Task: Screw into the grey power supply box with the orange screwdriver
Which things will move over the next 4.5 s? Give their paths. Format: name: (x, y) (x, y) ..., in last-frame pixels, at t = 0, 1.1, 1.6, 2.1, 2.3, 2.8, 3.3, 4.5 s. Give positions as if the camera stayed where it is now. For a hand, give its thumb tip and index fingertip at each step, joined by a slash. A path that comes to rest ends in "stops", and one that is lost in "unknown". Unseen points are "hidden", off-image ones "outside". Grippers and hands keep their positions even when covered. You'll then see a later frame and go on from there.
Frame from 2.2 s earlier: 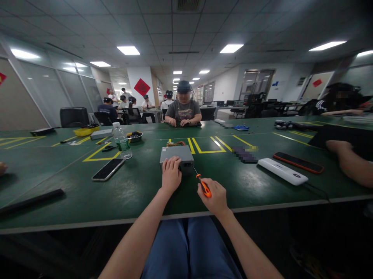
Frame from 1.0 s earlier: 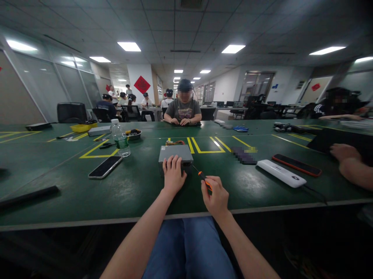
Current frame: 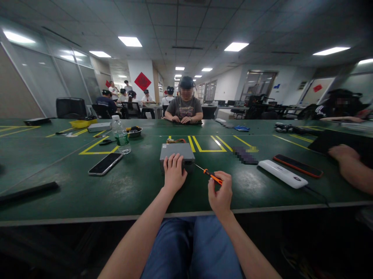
orange and black screwdriver: (209, 174) (207, 175) (205, 178) (203, 176) (205, 176) (201, 176) (199, 177) (199, 172)
right hand: (212, 180)/(213, 175) (209, 183)/(210, 174) (206, 184)/(207, 180) (204, 186)/(203, 180) (208, 185)/(207, 178) (207, 189)/(202, 179) (201, 188)/(200, 179) (200, 181)/(199, 175)

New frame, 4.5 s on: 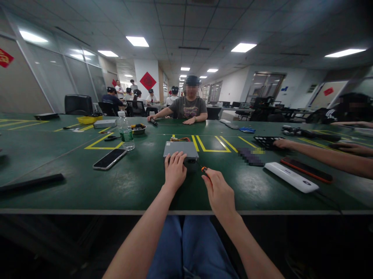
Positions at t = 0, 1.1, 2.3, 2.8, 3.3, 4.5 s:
orange and black screwdriver: (204, 170) (206, 175) (196, 176) (190, 178) (191, 172) (192, 170)
right hand: (205, 179)/(204, 172) (207, 183)/(206, 176) (197, 187)/(195, 180) (190, 191)/(185, 187) (187, 182)/(186, 176) (194, 180)/(193, 174)

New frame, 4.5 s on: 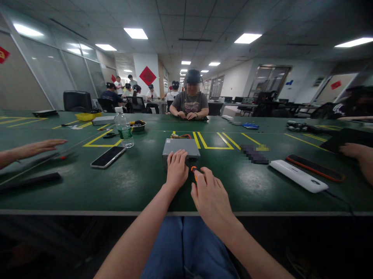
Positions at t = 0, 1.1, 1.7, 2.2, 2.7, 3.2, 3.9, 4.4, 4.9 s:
right hand: (196, 181)/(194, 174) (200, 181)/(197, 172) (197, 187)/(187, 178) (196, 178)/(200, 172) (200, 181)/(206, 184) (196, 185)/(197, 179) (201, 179)/(201, 171) (196, 178)/(200, 171) (193, 181)/(191, 174)

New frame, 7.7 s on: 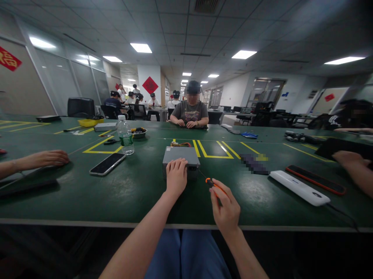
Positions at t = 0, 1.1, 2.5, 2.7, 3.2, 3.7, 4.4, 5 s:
orange and black screwdriver: (210, 183) (207, 180) (207, 179) (209, 180) (205, 185) (203, 186) (197, 185) (195, 181)
right hand: (212, 194)/(211, 188) (207, 187)/(208, 182) (209, 190)/(207, 180) (211, 190)/(210, 180) (206, 195)/(207, 184) (208, 197)/(209, 186) (197, 196)/(196, 185) (195, 192)/(197, 184)

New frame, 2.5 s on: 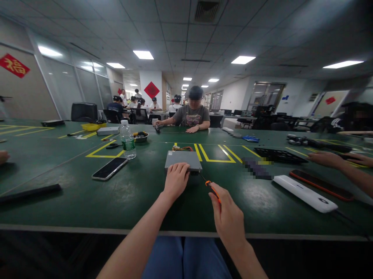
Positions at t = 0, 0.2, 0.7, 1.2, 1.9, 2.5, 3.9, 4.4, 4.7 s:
orange and black screwdriver: (209, 184) (211, 185) (208, 191) (206, 192) (199, 191) (197, 186) (195, 191) (199, 189) (195, 192)
right hand: (212, 196)/(209, 185) (214, 196)/(212, 185) (209, 201)/(210, 190) (211, 204)/(212, 191) (200, 201)/(198, 191) (198, 198)/(199, 190) (200, 198)/(194, 196) (202, 202)/(194, 194) (198, 205)/(191, 200)

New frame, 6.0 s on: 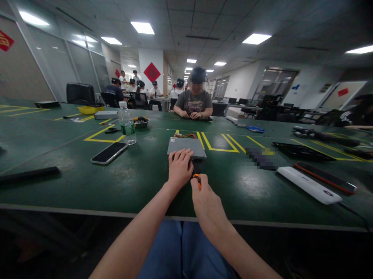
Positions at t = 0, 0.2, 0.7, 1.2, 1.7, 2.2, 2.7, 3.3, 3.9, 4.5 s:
orange and black screwdriver: (198, 179) (204, 180) (205, 183) (218, 181) (221, 185) (220, 186) (213, 184) (214, 179) stops
right hand: (203, 189)/(193, 183) (203, 184)/(200, 180) (210, 183)/(212, 184) (221, 187)/(224, 185) (222, 190)/(224, 190) (219, 189)/(222, 188) (213, 193)/(213, 187) (217, 192)/(214, 181) (217, 192)/(216, 181) (216, 192)/(213, 179)

